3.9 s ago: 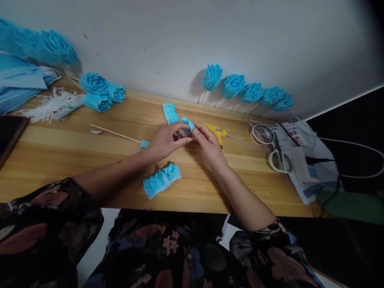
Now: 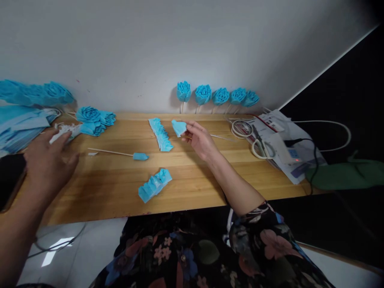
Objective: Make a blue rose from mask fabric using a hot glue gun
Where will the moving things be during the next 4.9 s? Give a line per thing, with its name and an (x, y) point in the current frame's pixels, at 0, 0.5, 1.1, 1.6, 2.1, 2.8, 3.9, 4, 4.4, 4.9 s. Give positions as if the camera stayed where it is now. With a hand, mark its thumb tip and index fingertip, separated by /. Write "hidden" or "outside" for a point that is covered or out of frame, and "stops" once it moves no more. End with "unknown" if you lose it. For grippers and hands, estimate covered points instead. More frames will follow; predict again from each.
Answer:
small blue mask fabric piece: (179, 127) (174, 139) (172, 131) (173, 142) (173, 144) (173, 145) (174, 140) (176, 139) (183, 147) (170, 131)
right hand: (183, 125)/(183, 122) (175, 135)/(174, 127) (175, 134)/(172, 132) (175, 139)/(172, 140) (176, 141)/(171, 144) (177, 142)/(172, 145) (176, 139)/(173, 141) (178, 138)/(176, 139) (182, 134)/(175, 134) (169, 143)/(169, 134)

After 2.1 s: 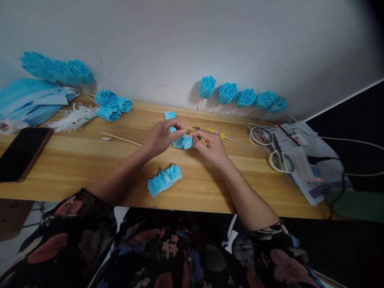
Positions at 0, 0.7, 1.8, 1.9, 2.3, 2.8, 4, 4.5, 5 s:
small blue mask fabric piece: (187, 142) (187, 142) (188, 137) (192, 136) (197, 146) (187, 127) (193, 133) (188, 139) (187, 142)
left hand: (186, 131)/(183, 134) (188, 135)/(184, 137) (180, 119)/(176, 128) unknown
right hand: (192, 139)/(186, 141) (192, 140)/(186, 143) (193, 137)/(188, 139) (195, 136)/(191, 137) (199, 133)/(191, 132) (184, 140)/(185, 130) (198, 127)/(195, 133) (190, 133)/(186, 140) (188, 135)/(185, 131)

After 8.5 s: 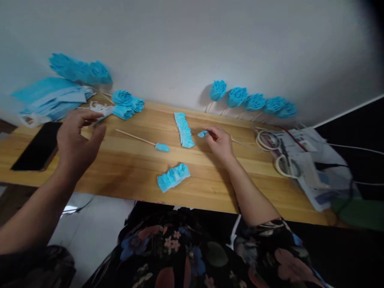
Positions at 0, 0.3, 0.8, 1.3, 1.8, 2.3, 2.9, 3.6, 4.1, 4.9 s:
small blue mask fabric piece: (203, 134) (210, 132) (202, 135) (197, 142) (197, 138) (201, 139) (201, 136) (199, 138) (192, 135) (196, 137)
left hand: (105, 126)/(103, 118) (193, 134)/(195, 130) (199, 133)/(192, 138) (198, 134)/(190, 141) (201, 136)/(193, 144) (201, 143)/(195, 143) (200, 143)/(196, 140) (200, 138)/(193, 140) (195, 130)/(190, 132) (201, 133)/(196, 137)
right hand: (205, 134)/(200, 130) (213, 128)/(210, 123) (213, 125)/(202, 128) (199, 138)/(195, 133) (203, 135)/(199, 137) (208, 128)/(202, 132) (203, 132)/(204, 140) (204, 133)/(196, 133) (202, 135)/(197, 131) (200, 137)/(199, 125)

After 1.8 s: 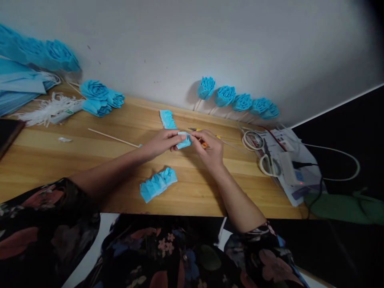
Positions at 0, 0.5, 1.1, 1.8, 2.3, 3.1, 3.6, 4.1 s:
small blue mask fabric piece: (184, 140) (188, 140) (188, 138) (186, 140) (179, 136) (183, 138) (185, 130) (189, 128)
left hand: (188, 138)/(180, 145) (188, 145)/(182, 144) (188, 145)/(184, 141) (187, 140)/(179, 141) (181, 131)/(177, 133) (188, 134)/(183, 139) (183, 138)/(184, 123) (180, 131)/(179, 116)
right hand: (190, 136)/(186, 138) (196, 128)/(190, 132) (191, 133)/(192, 142) (191, 135)/(183, 134) (190, 136)/(184, 131) (187, 139)/(186, 125) (189, 137)/(189, 123) (189, 136)/(190, 127)

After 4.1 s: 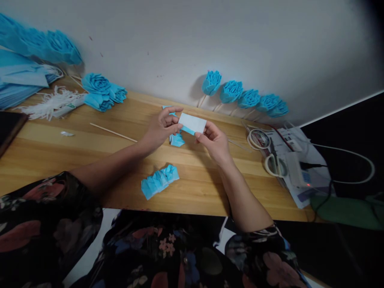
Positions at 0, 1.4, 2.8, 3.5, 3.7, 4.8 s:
small blue mask fabric piece: (192, 124) (193, 135) (194, 145) (195, 139) (195, 140) (198, 136)
left hand: (183, 127)/(182, 111) (184, 127)/(187, 123) (191, 138)/(183, 143) (190, 139)/(185, 139) (190, 136)/(183, 138) (186, 131)/(183, 134)
right hand: (192, 132)/(193, 123) (196, 136)/(194, 140) (191, 136)/(192, 140) (190, 136)/(190, 131) (191, 136)/(189, 132) (196, 130)/(198, 123)

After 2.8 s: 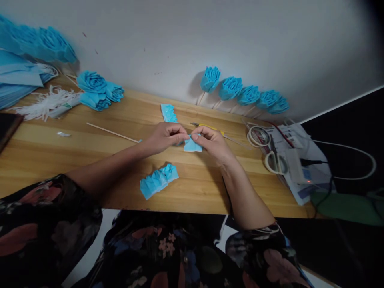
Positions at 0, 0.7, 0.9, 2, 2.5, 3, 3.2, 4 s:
small blue mask fabric piece: (193, 144) (194, 137) (194, 138) (197, 134) stops
left hand: (190, 137)/(182, 142) (189, 137)/(184, 137) (189, 135)/(182, 136) (185, 129)/(182, 133) (174, 118)/(169, 127) (67, 110)/(65, 117) (50, 124)/(51, 126) (71, 135)/(55, 147)
right hand: (189, 135)/(191, 138) (189, 134)/(188, 129) (190, 135)/(188, 130) (195, 128)/(197, 121) stops

